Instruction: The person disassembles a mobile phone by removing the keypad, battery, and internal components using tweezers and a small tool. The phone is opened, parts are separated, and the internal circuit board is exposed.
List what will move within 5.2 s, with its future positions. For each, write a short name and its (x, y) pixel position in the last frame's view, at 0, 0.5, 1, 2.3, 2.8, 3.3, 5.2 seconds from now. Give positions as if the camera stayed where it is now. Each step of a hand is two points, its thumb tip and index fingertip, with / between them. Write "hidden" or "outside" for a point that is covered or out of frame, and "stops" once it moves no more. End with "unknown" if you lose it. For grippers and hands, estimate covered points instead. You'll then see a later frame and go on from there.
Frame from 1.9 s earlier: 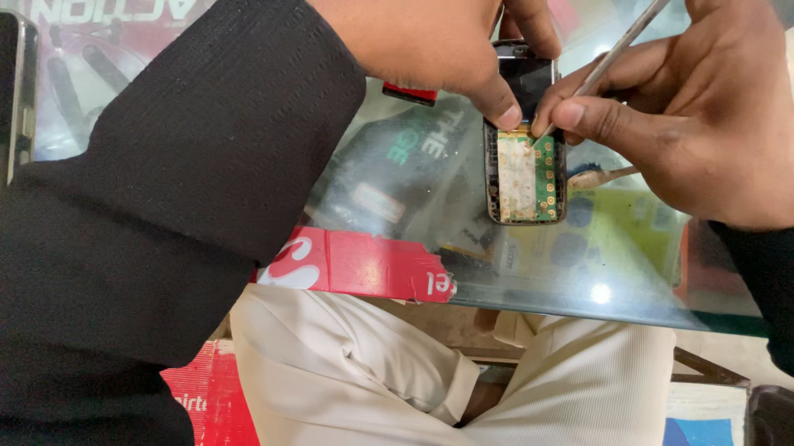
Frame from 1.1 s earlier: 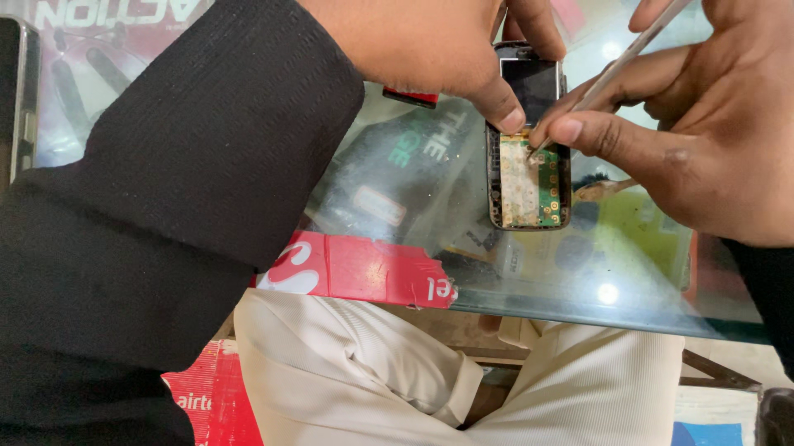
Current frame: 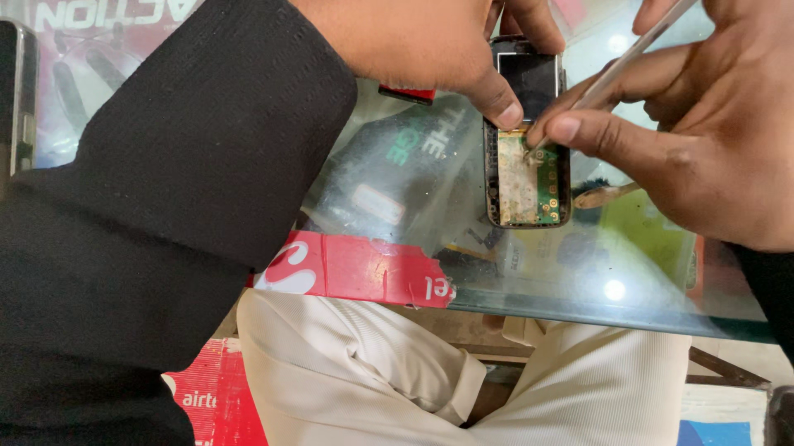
metal tweezers: (608, 76) (640, 65) (630, 69) (612, 113) (645, 122) (676, 86) (623, 91)
right hand: (569, 116)/(638, 29) (593, 87)/(580, 94) (597, 90)/(594, 55) (561, 186)/(553, 120) (586, 199)/(581, 131) (555, 205)/(556, 139) (604, 110)/(621, 68)

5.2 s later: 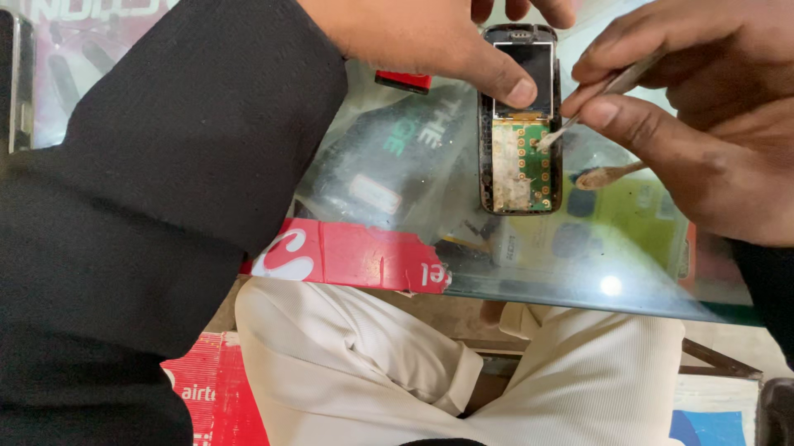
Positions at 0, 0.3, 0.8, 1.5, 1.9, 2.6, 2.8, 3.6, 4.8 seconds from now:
metal tweezers: (617, 82) (628, 57) (653, 42) (625, 60) (610, 77) (585, 87) (588, 87) (583, 93) (583, 94)
left hand: (539, 93)/(562, 20) (552, 131)/(547, 90) (557, 104)/(547, 80) (392, 48)/(394, 47) (251, 100)/(256, 89) (491, 123)/(549, 44) (491, 132)/(564, 56) (506, 112)/(548, 59) (508, 111)/(545, 54)
right hand: (599, 101)/(615, 59) (612, 76)/(641, 45) (619, 62)/(640, 48) (629, 55)/(641, 30) (603, 84)/(627, 51) (595, 86)/(602, 54) (598, 87)/(608, 56) (602, 86)/(612, 67) (599, 94)/(598, 79)

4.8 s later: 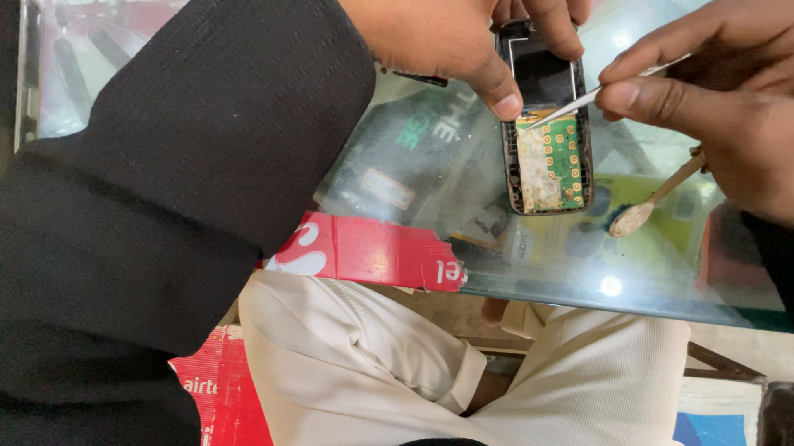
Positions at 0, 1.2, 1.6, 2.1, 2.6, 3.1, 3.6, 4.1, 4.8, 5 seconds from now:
metal tweezers: (598, 92) (616, 93) (613, 99) (622, 84) (607, 125) (616, 105) (615, 113) (620, 100) (770, 56) (773, 56)
right hand: (614, 92)/(614, 76) (628, 90)/(633, 75) (624, 95)/(628, 77) (634, 86)/(640, 72) (626, 115)/(630, 100) (628, 102)/(637, 89) (627, 113)/(629, 98) (630, 99)/(628, 89) (554, 149)/(575, 137) (561, 160)/(574, 150)

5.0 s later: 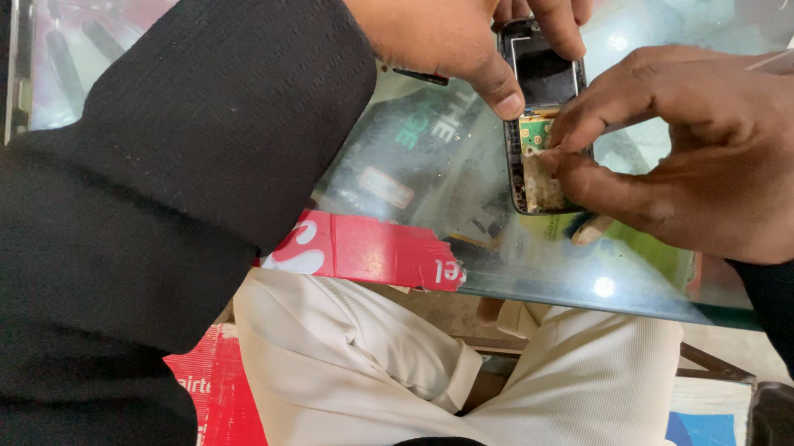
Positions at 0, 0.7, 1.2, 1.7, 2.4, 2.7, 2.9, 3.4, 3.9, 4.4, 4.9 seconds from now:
metal tweezers: (769, 61) (593, 152) (628, 172) (723, 74) (694, 144) (715, 152) (739, 149) (716, 149) (694, 150) (729, 155) (761, 160)
white keypad membrane sheet: (543, 180) (549, 183) (564, 188) (547, 176) (547, 181) (558, 194) (578, 203) (623, 159) (562, 173) (644, 163) (645, 84)
left hand: (529, 104)/(565, 47) (525, 96)/(557, 43) (526, 96)/(558, 43) (524, 99)/(568, 39) (526, 104)/(562, 40) (519, 99)/(559, 40) (521, 103)/(568, 40) (518, 107)/(568, 40) (519, 105)/(561, 42) (511, 117)/(588, 57) (550, 123)/(617, 46)
right hand: (559, 161)/(572, 151) (618, 164)/(616, 148) (641, 166)/(671, 170) (665, 92)/(671, 76) (580, 166)/(667, 174) (586, 182)/(691, 184) (597, 195)/(714, 185) (638, 153)/(667, 138) (579, 183)/(668, 186) (614, 167)/(672, 131) (635, 95)/(652, 82)

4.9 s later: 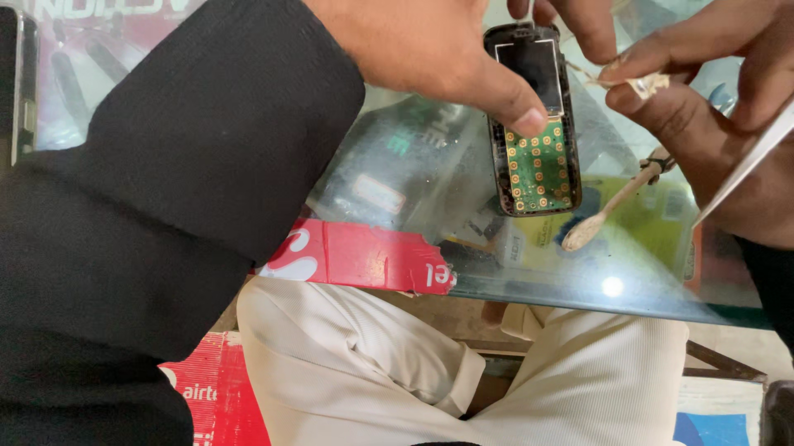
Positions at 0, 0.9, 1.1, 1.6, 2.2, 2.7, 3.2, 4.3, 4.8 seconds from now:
opened black phone body: (532, 120) (531, 124) (531, 124) (531, 124) (531, 124) (531, 124) (531, 124) (531, 124) (540, 142)
metal tweezers: (757, 155) (759, 133) (766, 142) (739, 153) (745, 160) (741, 153) (761, 113) (643, 179) (635, 205)
white keypad membrane sheet: (638, 83) (609, 50) (632, 37) (624, 52) (652, 42) (642, 26) hidden hidden hidden
left hand: (541, 125)/(605, 48) (584, 79)/(579, 64) (593, 55)/(590, 45) (609, 79)/(623, 78) (628, 37)/(599, 61) (570, 40)/(596, 27) (149, 281)/(114, 258) unknown
right hand: (628, 94)/(644, 81) (663, 70)/(673, 69) (673, 73)/(682, 81) (636, 95)/(661, 97) (642, 84)/(662, 89) (649, 98)/(689, 121) (672, 105)/(726, 100) (682, 214)/(693, 194) (659, 279)/(672, 259)

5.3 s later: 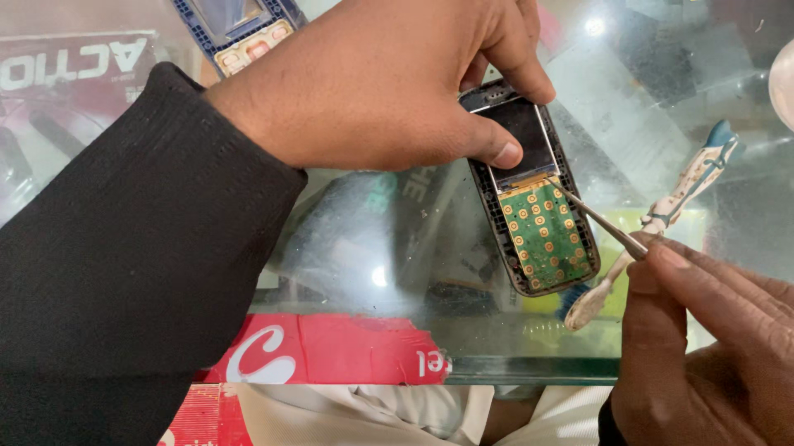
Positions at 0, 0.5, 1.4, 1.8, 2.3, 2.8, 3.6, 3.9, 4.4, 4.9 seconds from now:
opened black phone body: (527, 187) (533, 186) (529, 186) (534, 189) (533, 189) (532, 190) (553, 184) (557, 182) stops
metal tweezers: (628, 242) (645, 238) (648, 240) (640, 237) (644, 237) (653, 244) (652, 242) (660, 227) (655, 230) (665, 222)
left hand: (518, 165)/(543, 85) (511, 166)/(540, 90) (487, 185)/(546, 94) (493, 187)/(536, 97) (495, 183)/(528, 98) (489, 186)/(525, 101) (494, 212)/(517, 105) (500, 217)/(523, 103) stops
right hand: (670, 304)/(683, 291) (669, 301)/(682, 291) (674, 306)/(689, 297) (672, 300)/(688, 291) (663, 304)/(677, 297) (683, 311)/(693, 295) (687, 318)/(699, 298) (685, 310)/(692, 291) (673, 301)/(688, 291) (681, 299)/(688, 283)

